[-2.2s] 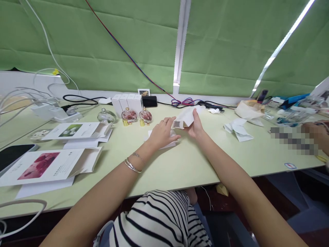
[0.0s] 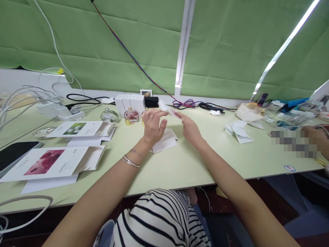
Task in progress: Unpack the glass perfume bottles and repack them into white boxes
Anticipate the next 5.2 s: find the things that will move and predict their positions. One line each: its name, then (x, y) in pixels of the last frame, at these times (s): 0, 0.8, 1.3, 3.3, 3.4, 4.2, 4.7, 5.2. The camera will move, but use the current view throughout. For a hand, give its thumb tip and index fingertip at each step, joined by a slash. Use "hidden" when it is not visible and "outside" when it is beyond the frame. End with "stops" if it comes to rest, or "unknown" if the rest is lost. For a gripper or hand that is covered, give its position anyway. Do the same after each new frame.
white carton with pink flower print: (169, 111) (158, 139) (137, 138) (128, 127) stops
white cardboard insert: (166, 141) (155, 145) (143, 147) (127, 139) stops
white carton with light green flower print: (119, 106) (119, 106) (119, 106) (114, 80) (115, 74) (175, 128) (174, 128) (178, 128)
left hand: (165, 120)/(166, 114) (162, 155)/(162, 150) (124, 146)/(140, 139) (129, 89)/(106, 72) (129, 81)/(101, 61) (162, 118)/(162, 117) (169, 130)/(164, 125) (167, 130)/(173, 125)
right hand: (180, 124)/(173, 117) (171, 136)/(170, 137) (170, 135)/(168, 137) (167, 134)/(165, 134) (168, 132)/(165, 126) (173, 141)/(174, 122) (174, 139)/(174, 121) (177, 139)/(175, 122)

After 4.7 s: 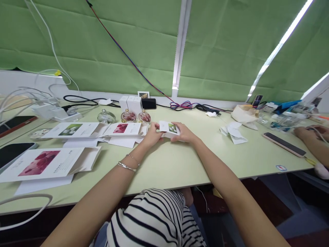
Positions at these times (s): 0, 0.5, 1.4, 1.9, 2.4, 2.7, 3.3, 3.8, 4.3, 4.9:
white carton with light green flower print: (170, 129) (173, 129) (178, 133) (193, 127) (200, 127) stops
white cardboard insert: hidden hidden hidden (179, 135) (174, 137) (176, 134) (170, 137) (164, 141) (142, 165) (142, 165)
round pale green glass perfume bottle: hidden hidden hidden (167, 138) (168, 141) (167, 143) (172, 154) (170, 166) (158, 135) (173, 124)
left hand: (166, 131)/(160, 127) (164, 131)/(169, 127) (170, 140)/(167, 134) (168, 143)/(169, 133) (164, 144)/(167, 135) (157, 147)/(164, 139) (167, 162)/(168, 153) (168, 176)/(172, 155) (157, 144)/(157, 130) (171, 124)/(170, 116)
right hand: (170, 141)/(171, 123) (173, 140)/(172, 123) (184, 143)/(177, 128) (201, 127)/(193, 117) (176, 150)/(171, 130) (183, 138)/(173, 128) (183, 142)/(173, 131) (172, 151)/(168, 140) (164, 147)/(160, 141) (168, 129)/(169, 129)

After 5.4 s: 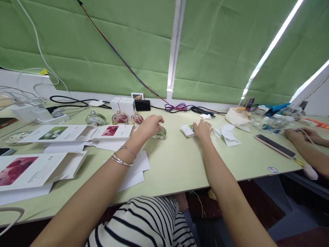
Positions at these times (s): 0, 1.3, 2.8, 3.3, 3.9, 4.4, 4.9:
white carton with light green flower print: (191, 130) hidden (101, 167) stops
small clear bottle cap: hidden (160, 122) (162, 124) (171, 108) (165, 123) (162, 124) (158, 126)
right hand: (194, 123)/(198, 122) (186, 115)/(183, 120) (162, 128)/(163, 125) (172, 109)/(168, 111) (164, 123)/(164, 121) (161, 125)/(160, 124) (145, 156)/(142, 152)

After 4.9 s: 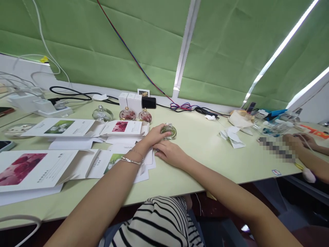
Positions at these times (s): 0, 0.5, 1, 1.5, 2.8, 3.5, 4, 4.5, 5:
round pale green glass perfume bottle: (169, 132) (174, 139) (174, 139) (174, 137) (160, 121) stops
white carton with dark green flower print: (138, 103) (138, 103) (138, 103) (138, 103) (138, 103) (138, 102) (167, 96) (175, 139) (179, 134)
left hand: (172, 133)/(169, 130) (174, 142)/(174, 137) (173, 144)/(176, 138) (174, 141)/(171, 139) (162, 139)/(170, 144) (160, 142)/(166, 145) (163, 139)/(169, 143) (166, 139)/(173, 130) (169, 134)/(171, 123)
right hand: (156, 154)/(153, 149) (179, 126)/(176, 125) (172, 129)/(168, 127) (178, 129)/(175, 128) unknown

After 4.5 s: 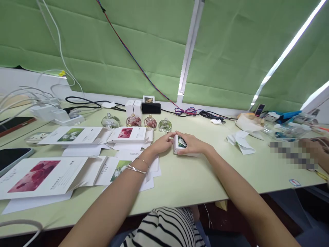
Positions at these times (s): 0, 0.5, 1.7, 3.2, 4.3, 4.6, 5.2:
white carton with dark green flower print: (180, 144) (185, 139) (185, 143) (214, 138) stops
left hand: (171, 144)/(178, 135) (174, 139)/(175, 128) (179, 148)/(178, 144) (178, 139)/(177, 133) (178, 140)/(178, 138) (177, 138)/(179, 130) (172, 139)/(172, 129)
right hand: (177, 153)/(174, 131) (181, 149)/(180, 134) (185, 152)/(181, 136) (177, 135)/(174, 127) (179, 140)/(175, 135) (182, 134)/(178, 133) (181, 140)/(179, 132)

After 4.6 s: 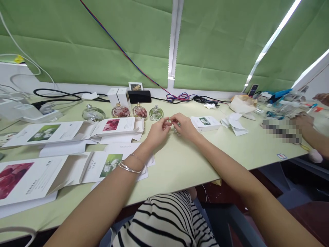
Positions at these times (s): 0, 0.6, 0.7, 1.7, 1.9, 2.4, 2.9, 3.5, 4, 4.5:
white carton with dark green flower print: (205, 123) (205, 123) (205, 123) (205, 123) (205, 123) (205, 123) (213, 133) (198, 116) (199, 121) (181, 145)
white cardboard insert: hidden (190, 131) (190, 132) (185, 135) (182, 137) (182, 137) (183, 144) stops
round green glass perfume bottle: (175, 126) (179, 128) (179, 127) (175, 117) (174, 115) stops
left hand: (168, 127)/(170, 118) (163, 128)/(163, 118) (163, 129)/(163, 119) (176, 143)/(178, 139) (176, 143)/(179, 140) (175, 143)/(177, 139) (174, 135)/(178, 137) (188, 140)/(186, 120) (176, 137)/(190, 123) (161, 124)/(168, 115)
right hand: (174, 122)/(170, 122) (173, 129)/(171, 120) (178, 135)/(172, 124) unknown

